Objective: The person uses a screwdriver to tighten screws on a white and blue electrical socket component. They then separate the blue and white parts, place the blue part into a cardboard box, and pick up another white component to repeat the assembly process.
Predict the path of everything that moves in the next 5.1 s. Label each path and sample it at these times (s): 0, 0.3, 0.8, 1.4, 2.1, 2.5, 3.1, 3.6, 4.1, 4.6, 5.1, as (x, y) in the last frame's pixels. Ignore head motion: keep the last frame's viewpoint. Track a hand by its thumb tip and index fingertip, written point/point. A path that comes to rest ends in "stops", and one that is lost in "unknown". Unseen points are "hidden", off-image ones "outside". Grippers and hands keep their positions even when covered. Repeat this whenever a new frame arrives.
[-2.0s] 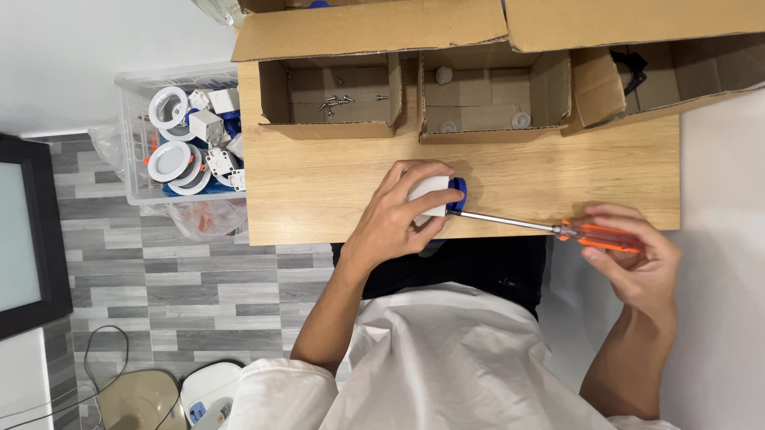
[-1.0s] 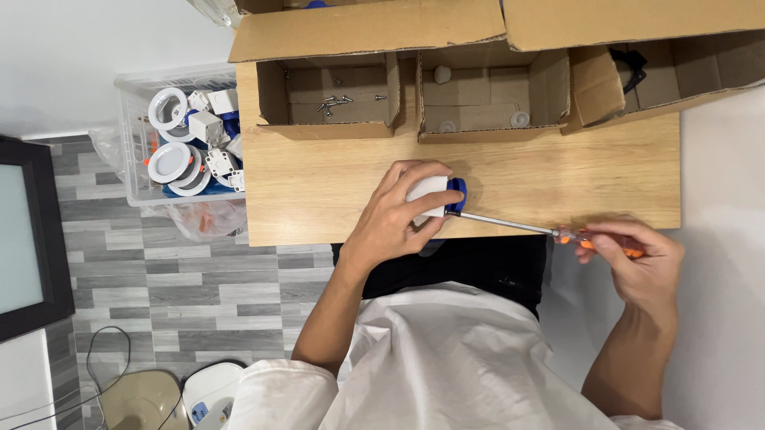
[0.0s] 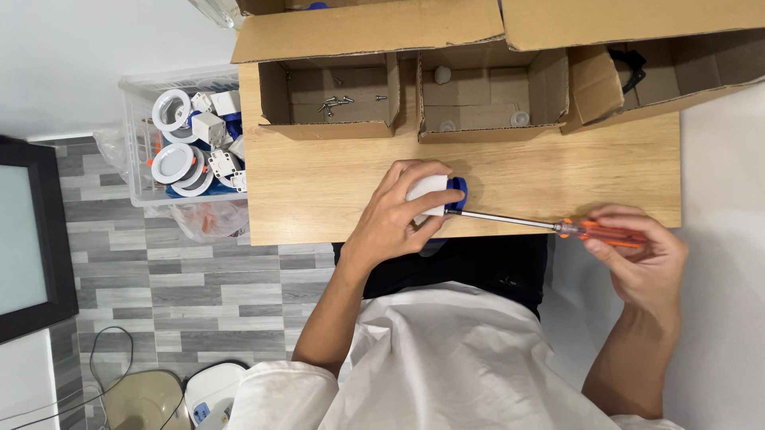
left hand: (444, 206)/(460, 197) (442, 205)/(459, 197) (444, 206)/(461, 197) (442, 205)/(461, 197) (451, 210)/(463, 197) (447, 211)/(463, 196) (440, 212)/(461, 198) (440, 211)/(460, 197) (440, 209)/(459, 198) (444, 209)/(449, 210) (444, 208)/(445, 216)
right hand: (590, 244)/(600, 223) (600, 225)/(592, 232) (602, 232)/(588, 221) (584, 249)/(601, 231) (589, 249)/(598, 227) (594, 242)/(599, 235) (602, 232)/(597, 231) (592, 247)/(603, 241) (596, 257)/(609, 254) (611, 249)/(609, 216) (600, 265)/(616, 260)

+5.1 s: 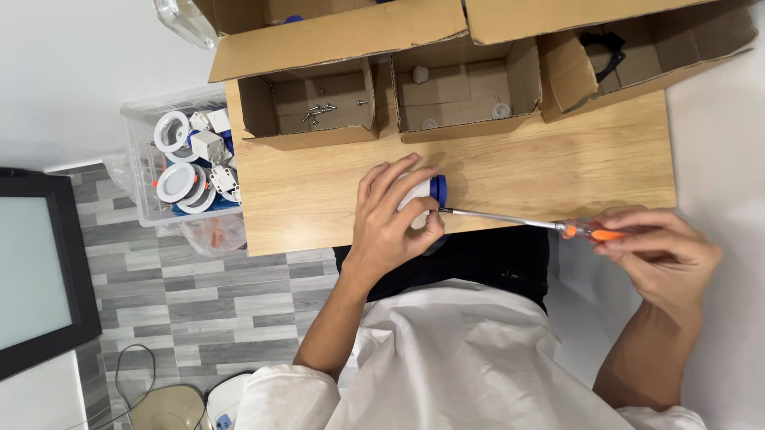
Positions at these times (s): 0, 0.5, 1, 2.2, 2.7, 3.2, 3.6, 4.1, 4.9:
small metal screw: (436, 210) (373, 151) hidden hidden hidden hidden hidden hidden hidden
left hand: (430, 203)/(431, 210) (374, 158)/(366, 157) (341, 130)/(329, 132) (450, 218)/(437, 197) (445, 216)/(441, 198) (442, 215)/(444, 198) stops
right hand: (596, 248)/(612, 242) (621, 247)/(637, 249) (616, 236)/(631, 232) (625, 232)/(625, 219) (609, 228)/(611, 217) (598, 211)/(584, 213) (583, 238)/(593, 220) (594, 219)/(590, 207) (586, 228)/(588, 216)

